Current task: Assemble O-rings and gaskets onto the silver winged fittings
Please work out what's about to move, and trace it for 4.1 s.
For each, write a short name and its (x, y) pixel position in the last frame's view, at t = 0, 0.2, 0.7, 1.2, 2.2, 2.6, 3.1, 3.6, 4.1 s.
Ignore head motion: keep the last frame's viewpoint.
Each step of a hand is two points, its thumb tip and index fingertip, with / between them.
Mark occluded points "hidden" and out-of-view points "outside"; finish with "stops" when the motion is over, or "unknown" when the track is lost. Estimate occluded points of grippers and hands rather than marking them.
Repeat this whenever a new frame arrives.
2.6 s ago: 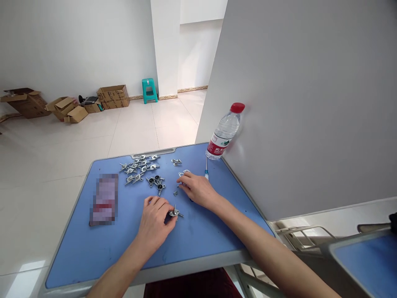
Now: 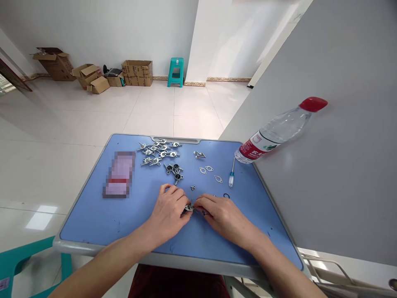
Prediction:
small blue-handled screwdriver: (202, 211) (202, 212) (202, 209) (202, 208) (217, 197) (210, 201) (207, 200) stops
right hand: (206, 206)/(195, 210) (207, 206)/(196, 211) (205, 205)/(195, 210) (203, 206)/(194, 210) (211, 188)/(206, 202) (213, 194)/(208, 205) (207, 197)/(203, 206) (207, 203)/(195, 196) (209, 198)/(196, 186)

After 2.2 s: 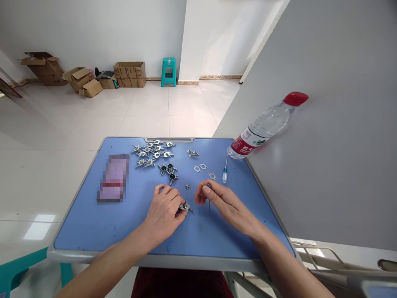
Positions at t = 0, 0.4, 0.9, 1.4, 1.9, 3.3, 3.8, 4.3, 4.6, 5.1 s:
small blue-handled screwdriver: (209, 195) (202, 200) (199, 199) (197, 200) (198, 197) (197, 200) (196, 200) (198, 201) (214, 203) (207, 209)
right hand: (203, 187)/(199, 200) (204, 193)/(201, 204) (199, 196)/(196, 205) (199, 202)/(187, 195) (202, 197)/(188, 185) (199, 201)/(187, 189) (198, 201)/(185, 188) (197, 203)/(187, 193) (201, 203)/(199, 212) (198, 194)/(197, 204)

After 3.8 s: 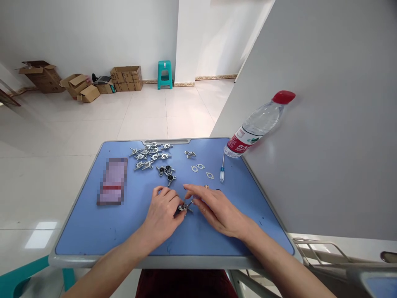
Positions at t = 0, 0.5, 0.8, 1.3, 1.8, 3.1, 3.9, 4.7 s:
small blue-handled screwdriver: (192, 200) (195, 201) (211, 202) (205, 208) (195, 203) (215, 200) (213, 200) hidden
left hand: (182, 206)/(183, 208) (181, 207)/(183, 208) (182, 207)/(183, 207) (183, 209)/(178, 207) (177, 223)/(172, 233) (184, 208)/(187, 207) (183, 206)/(186, 205) (182, 206)/(184, 208)
right hand: (195, 201)/(182, 189) (194, 203)/(184, 194) (197, 202)/(197, 211) (195, 194)/(195, 204) (187, 188)/(191, 196) (202, 181)/(204, 190) stops

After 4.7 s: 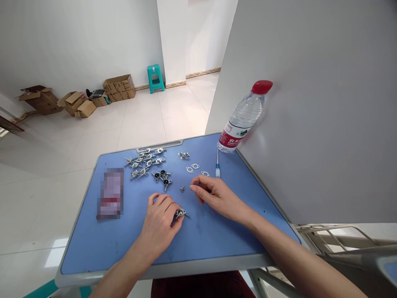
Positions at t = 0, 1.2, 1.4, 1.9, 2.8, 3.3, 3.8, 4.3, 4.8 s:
small blue-handled screwdriver: hidden (191, 189) (193, 201) (190, 211) (196, 198) (191, 207) (190, 206) (191, 202) (184, 203)
tiny silver screw: hidden (183, 191) (182, 202) (180, 210) (184, 202) (180, 211) (179, 208) hidden hidden
right hand: (191, 186)/(196, 194) (188, 190)/(185, 193) (187, 200)/(183, 204) (187, 208)/(181, 214) (187, 198)/(186, 208) (182, 207)/(183, 211) (182, 208)/(183, 213) (181, 198)/(182, 205) (185, 201)/(181, 204)

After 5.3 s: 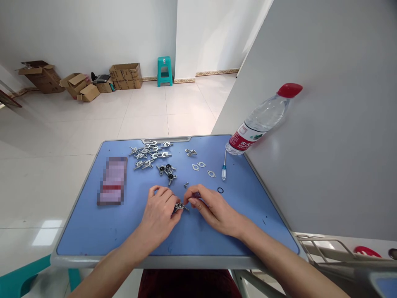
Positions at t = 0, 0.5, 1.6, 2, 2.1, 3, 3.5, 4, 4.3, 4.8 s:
small blue-handled screwdriver: (194, 196) (193, 197) (191, 198) (188, 200) (188, 201) (188, 197) (191, 200) stops
right hand: (192, 198)/(189, 203) (191, 199)/(185, 201) (196, 199)/(179, 186) (194, 201)/(179, 192) (193, 201)/(179, 192) (191, 199)/(180, 193) (197, 198)/(179, 191) (193, 199)/(178, 188) (192, 200)/(181, 196) (190, 201)/(182, 199)

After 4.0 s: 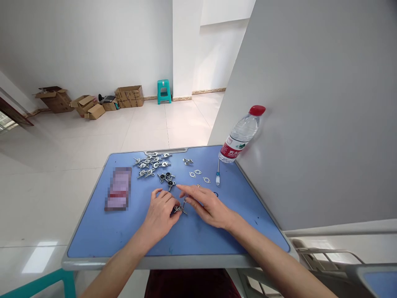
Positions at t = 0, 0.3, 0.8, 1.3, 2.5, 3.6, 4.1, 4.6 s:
small blue-handled screwdriver: (185, 201) (186, 202) (187, 201) (189, 203) (191, 204) (192, 205) (195, 203) (194, 198)
left hand: (178, 207)/(179, 209) (178, 208)/(179, 208) (178, 207)/(179, 209) (179, 208)/(181, 209) (181, 211)/(181, 209) (185, 209)/(183, 208) (184, 210)/(185, 208) (175, 212)/(186, 198)
right hand: (189, 199)/(176, 189) (188, 198)/(178, 195) (186, 199)/(180, 199) (187, 197)/(182, 194) (190, 201)/(181, 197) (191, 202)/(182, 198) (189, 202)/(184, 197) (197, 191)/(192, 183)

